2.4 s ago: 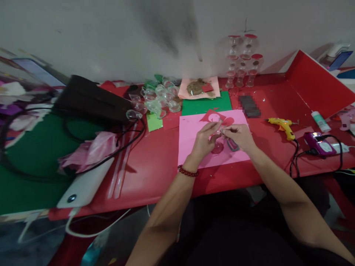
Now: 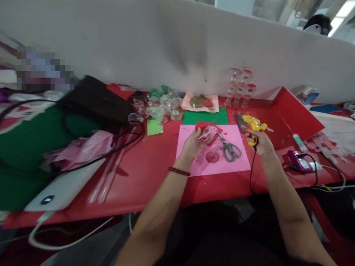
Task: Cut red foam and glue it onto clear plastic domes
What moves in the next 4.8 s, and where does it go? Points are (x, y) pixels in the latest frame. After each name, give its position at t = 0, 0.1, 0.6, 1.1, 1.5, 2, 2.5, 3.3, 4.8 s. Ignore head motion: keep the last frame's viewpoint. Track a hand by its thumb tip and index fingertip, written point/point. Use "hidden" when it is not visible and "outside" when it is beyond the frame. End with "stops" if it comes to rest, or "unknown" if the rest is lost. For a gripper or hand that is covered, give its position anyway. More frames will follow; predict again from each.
yellow hot glue gun: (254, 124) (246, 122) (237, 133) (232, 137) stops
left hand: (201, 127)/(204, 128) (201, 127)/(204, 127) (212, 139)/(207, 129) (212, 140)/(207, 126) (214, 143)/(211, 129) (215, 144)/(211, 130) (213, 142)/(210, 130) (212, 141)/(208, 129) (207, 138)/(202, 126)
right hand: (248, 132)/(249, 129) (239, 130)/(241, 128) (235, 139)/(230, 143) (227, 143)/(229, 146) stops

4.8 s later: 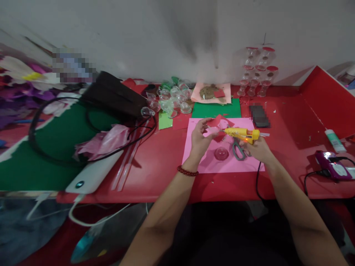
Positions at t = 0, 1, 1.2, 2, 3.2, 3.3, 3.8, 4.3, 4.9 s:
yellow hot glue gun: (243, 134) (245, 133) (245, 133) (246, 133) (249, 130) (248, 130) (247, 132) (248, 131) (250, 131)
clear plastic dome: (214, 131) (213, 130) (213, 130) (214, 129) (216, 127) stops
right hand: (238, 142)/(239, 143) (240, 141)/(242, 143) (240, 141)/(242, 143) (240, 141)/(243, 143) (241, 137)/(245, 142) (241, 138)/(245, 142) (240, 139)/(248, 148) (241, 139)/(247, 145) (242, 136)/(247, 142)

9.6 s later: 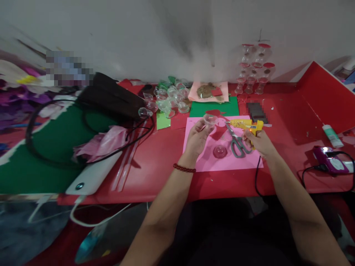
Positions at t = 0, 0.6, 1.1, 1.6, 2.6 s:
yellow hot glue gun: (248, 126) (244, 130) (242, 148) (238, 147) (276, 138)
clear plastic dome: (210, 122) (208, 127) (208, 127) (210, 129) (218, 128)
left hand: (211, 125)/(208, 118) (213, 130)/(208, 122) (213, 129)/(208, 122) (215, 131)/(210, 126) (222, 135)/(218, 127)
right hand: (242, 129)/(245, 139) (240, 132)/(244, 141) (237, 153)/(242, 156) (236, 152)/(239, 152) (275, 144)/(283, 141)

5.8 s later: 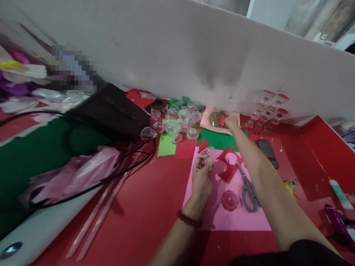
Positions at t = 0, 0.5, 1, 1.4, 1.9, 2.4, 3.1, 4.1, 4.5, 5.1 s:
clear plastic dome: (206, 157) (208, 156) (209, 156) (215, 159) (218, 162) (219, 160) (219, 163) (220, 162) (221, 161) (228, 163)
small red foam piece: hidden hidden (232, 120) (234, 131) (241, 146) (234, 151) (227, 152) (223, 157) (237, 144) (230, 156)
left hand: (213, 158)/(207, 152) (215, 158)/(208, 152) (216, 158)/(210, 153) (220, 162)/(212, 155) (226, 165)/(219, 153) (225, 164)/(216, 154) (225, 165)/(217, 155) (230, 167)/(220, 159) (229, 167)/(222, 157) (234, 172)/(227, 160)

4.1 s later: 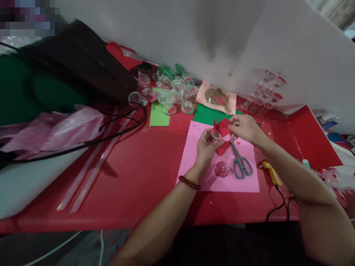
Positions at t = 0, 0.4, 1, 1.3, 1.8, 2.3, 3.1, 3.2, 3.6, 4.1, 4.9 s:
clear plastic dome: (215, 136) (216, 135) (224, 137) (221, 138) (221, 140) (223, 144) (224, 147) (225, 147) (227, 147) (229, 147) (233, 145)
small red foam piece: (222, 126) (233, 120) (226, 127) (222, 131) (223, 133) (226, 136) (227, 138) (228, 139) (229, 141) (231, 139) (235, 137)
left hand: (224, 141)/(216, 133) (223, 141)/(217, 132) (228, 145)/(223, 135) (227, 144)/(218, 138) (225, 147)/(221, 134) (230, 146)/(224, 135) (230, 148)/(225, 137) (232, 150)/(227, 139) (234, 153)/(231, 143) (231, 152)/(231, 137) (231, 148)/(233, 138)
right hand: (228, 131)/(229, 127) (236, 120)/(238, 121) (231, 140)/(216, 131) (231, 140)/(222, 140) (221, 145)/(215, 139) (235, 149)/(228, 142) (254, 163)/(250, 160) (247, 160)/(245, 152) (229, 148)/(223, 140) (229, 148)/(228, 138) (231, 147)/(233, 137)

